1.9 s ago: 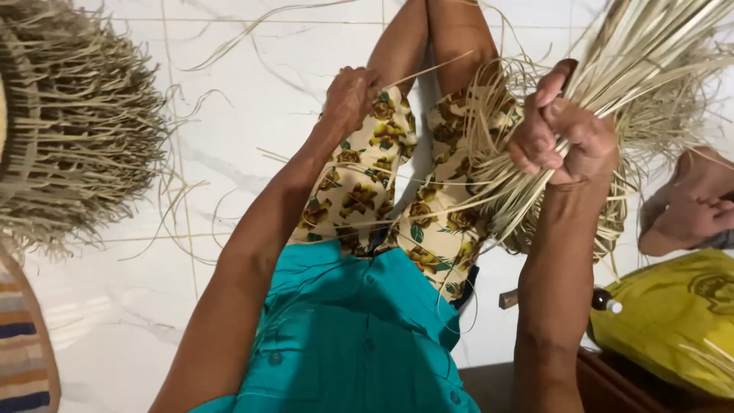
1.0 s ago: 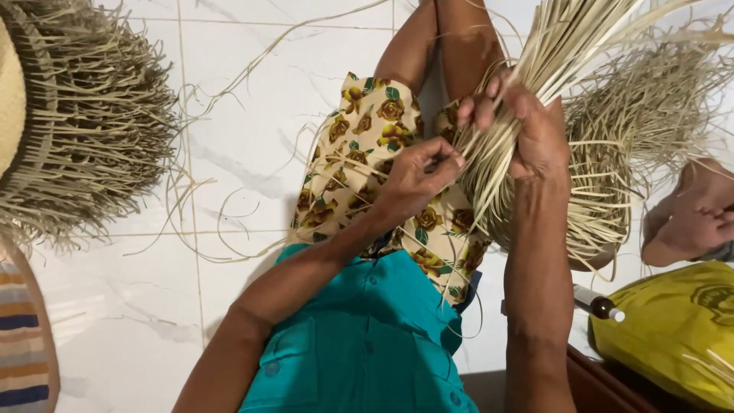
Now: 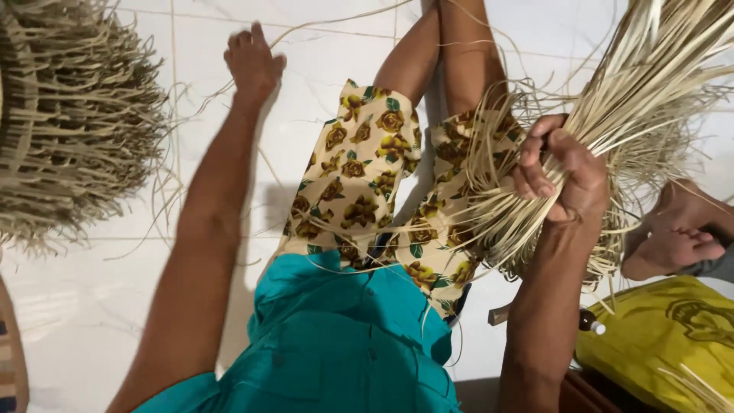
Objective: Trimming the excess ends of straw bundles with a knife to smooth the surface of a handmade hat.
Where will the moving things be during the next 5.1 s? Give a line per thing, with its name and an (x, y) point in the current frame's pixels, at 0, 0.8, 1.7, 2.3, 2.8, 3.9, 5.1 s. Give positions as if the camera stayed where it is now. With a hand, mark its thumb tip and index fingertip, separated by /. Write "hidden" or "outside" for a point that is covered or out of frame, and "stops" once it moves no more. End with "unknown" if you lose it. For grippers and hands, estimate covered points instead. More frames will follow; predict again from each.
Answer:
bundle of pale straw strips: (591, 132) (519, 124) (560, 131) (568, 126) (570, 124) (533, 126) (593, 129)
long loose straw strand: (287, 32) (434, 230) (468, 197) (435, 213) (463, 182) (469, 189) hidden
left hand: (279, 60)/(254, 24) (401, 248)/(406, 256) (381, 242)/(391, 244) (378, 262)/(381, 264) (367, 241)/(376, 247) (450, 193)/(453, 148) (418, 186)/(420, 189)
right hand: (554, 147)/(537, 133) (480, 134)/(471, 125) (523, 130)/(517, 126) (543, 111)/(529, 109) (528, 126)/(532, 105) (492, 122)/(481, 104) (557, 113)/(561, 108)

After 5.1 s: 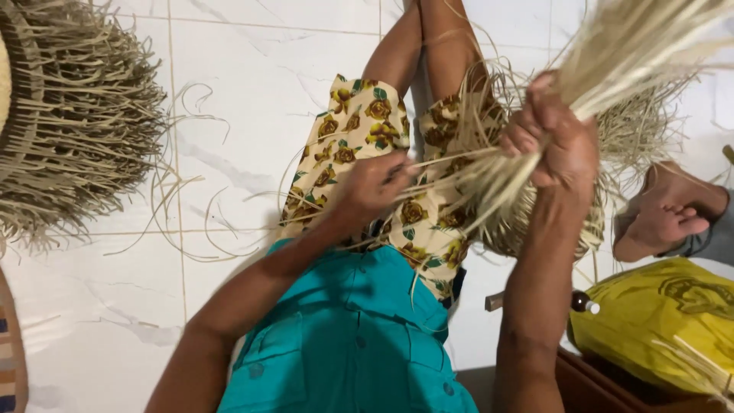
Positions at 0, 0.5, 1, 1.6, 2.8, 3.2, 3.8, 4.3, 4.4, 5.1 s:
bundle of pale straw strips: (568, 109) (583, 133) (600, 159) (673, 77) (626, 116) (609, 131) (521, 120) (495, 125) (490, 127) (542, 113)
thin straw tying strand: hidden (458, 33) (458, 33) (458, 33) (458, 33) (495, 60) (389, 44) (385, 84) (385, 89) (383, 111)
left hand: (409, 171)/(412, 176) (187, 186)/(189, 179) (375, 176)/(372, 143) (425, 186)/(419, 135) (469, 41)/(476, 38) (434, 72)/(439, 64) (394, 115)/(405, 109) (422, 121)/(422, 124) (428, 117)/(423, 112) (310, 134)/(312, 130)

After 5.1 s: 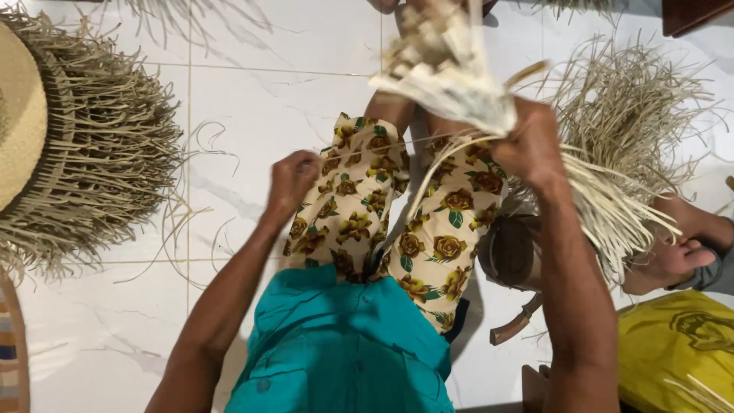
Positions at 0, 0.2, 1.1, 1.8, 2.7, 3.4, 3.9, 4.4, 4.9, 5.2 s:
bundle of pale straw strips: (533, 143) (570, 137) (480, 198) (489, 172) (534, 150) (515, 153) (472, 185) (451, 211) (469, 223) (502, 183)
thin straw tying strand: (384, 147) (377, 146) (348, 77) hidden hidden hidden hidden (366, 102) (289, 108) hidden
left hand: (318, 166)/(320, 162) (272, 177)/(276, 173) (395, 131)/(389, 101) (427, 170)/(421, 137) (235, 167)/(241, 160) (408, 161)/(410, 156) (400, 148)/(405, 135) (356, 76)/(356, 72) (208, 41)/(207, 34) (146, 101)/(152, 105)
right hand: (502, 144)/(489, 115) (547, 124)/(533, 112) (454, 193)/(438, 171) (460, 177)/(447, 153) (489, 136)/(483, 127) (474, 141)/(479, 118) (424, 178)/(417, 161) (419, 207)/(401, 197) (426, 234)/(420, 210) (469, 188)/(488, 174)

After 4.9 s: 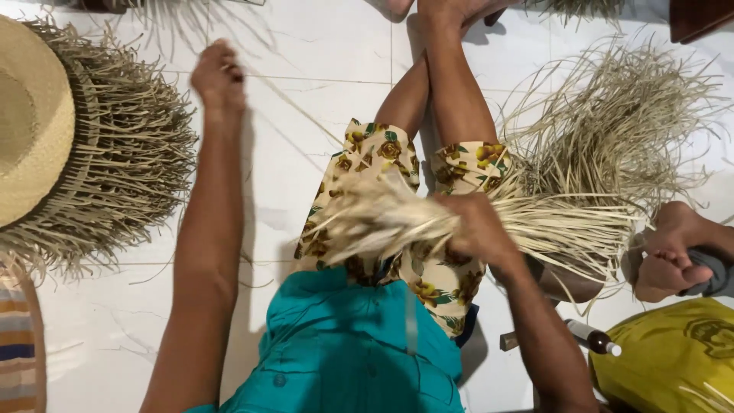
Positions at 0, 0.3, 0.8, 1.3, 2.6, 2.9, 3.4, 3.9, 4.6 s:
bundle of pale straw strips: (476, 224) (509, 184) (501, 168) (491, 168) (514, 170) (577, 132) (499, 168) (508, 162) (484, 157)
thin straw tying strand: (298, 109) hidden hidden hidden (282, 123) (424, 81) hidden hidden hidden
left hand: (221, 44)/(219, 37) (160, 103)/(166, 107) (416, 150)/(432, 144) (412, 163)/(404, 146) (193, 110)/(198, 107) (214, 130)/(220, 123) (421, 132)/(429, 135) (407, 161)/(413, 176) (421, 151)/(425, 152)
right hand: (433, 235)/(427, 211) (476, 189)/(495, 175) (447, 165)/(466, 159) (467, 169)/(476, 117) (501, 156)/(494, 147) (560, 120)/(543, 110) (455, 164)/(486, 161) (478, 167)/(476, 146) (445, 153)/(447, 142)

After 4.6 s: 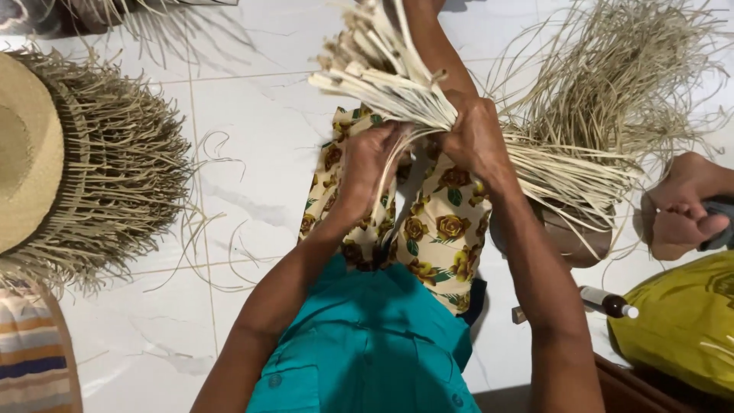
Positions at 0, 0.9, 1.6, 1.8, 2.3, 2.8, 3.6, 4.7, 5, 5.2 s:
bundle of pale straw strips: (476, 132) (486, 134) (499, 122) (518, 107) (507, 103) (419, 124) (413, 125) (418, 110) (411, 116) (408, 120)
thin straw tying strand: hidden hidden hidden (434, 122) hidden hidden hidden (437, 118) (419, 124) (409, 129)
left hand: (406, 134)/(411, 134) (411, 130)/(407, 124) (433, 125)/(425, 90) (421, 138)/(431, 130) (461, 143)/(440, 80) (473, 130)/(466, 98) (456, 110)/(468, 96) (435, 129)/(421, 118) (419, 128)/(409, 138) (411, 125)/(404, 137)
right hand: (435, 133)/(436, 121) (440, 145)/(444, 139) (464, 131)/(461, 127) (468, 101)/(465, 94) (464, 94)/(461, 79) (393, 147)/(382, 115) (436, 149)/(453, 128) (435, 137)/(445, 114) (428, 141)/(432, 120) (423, 144)/(416, 109)

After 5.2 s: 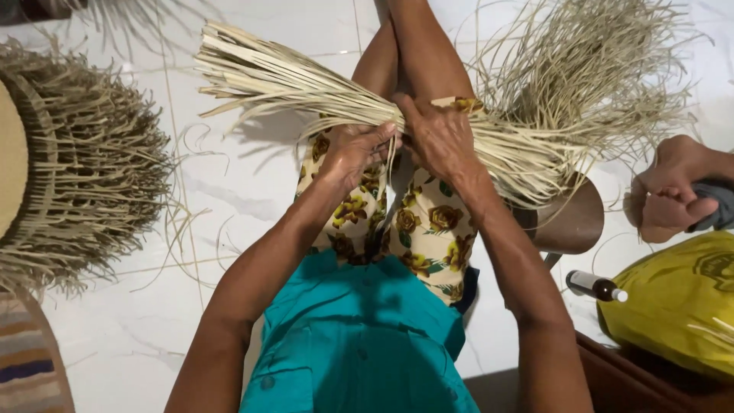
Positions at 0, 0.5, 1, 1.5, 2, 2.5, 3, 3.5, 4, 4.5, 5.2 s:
bundle of pale straw strips: (396, 117) (402, 134) (404, 143) (405, 142) (406, 143) (407, 144) (409, 143) (406, 138) (409, 142) (406, 145) (407, 147)
thin straw tying strand: (397, 126) (383, 142) (371, 133) (372, 131) (365, 119) (378, 129) (373, 133) (374, 120) (381, 130) (383, 145) (385, 148)
left hand: (399, 122)/(392, 134) (383, 135)/(383, 139) (366, 138)/(371, 137) (379, 142)/(380, 150) (372, 129)/(366, 130) (370, 130)/(378, 134) (369, 136)/(376, 137) (369, 136)/(375, 137) (370, 137)/(372, 135) (370, 167)/(375, 168) (382, 160)/(389, 164)
right hand: (413, 140)/(404, 105) (394, 134)/(375, 119) (372, 138)/(370, 135) (367, 125)/(365, 123) (384, 137)/(382, 130) (387, 129)/(381, 127) (379, 142)/(379, 132) (425, 83)/(415, 80) (381, 118)/(381, 120) (395, 123)/(394, 110) (391, 121)/(393, 103)

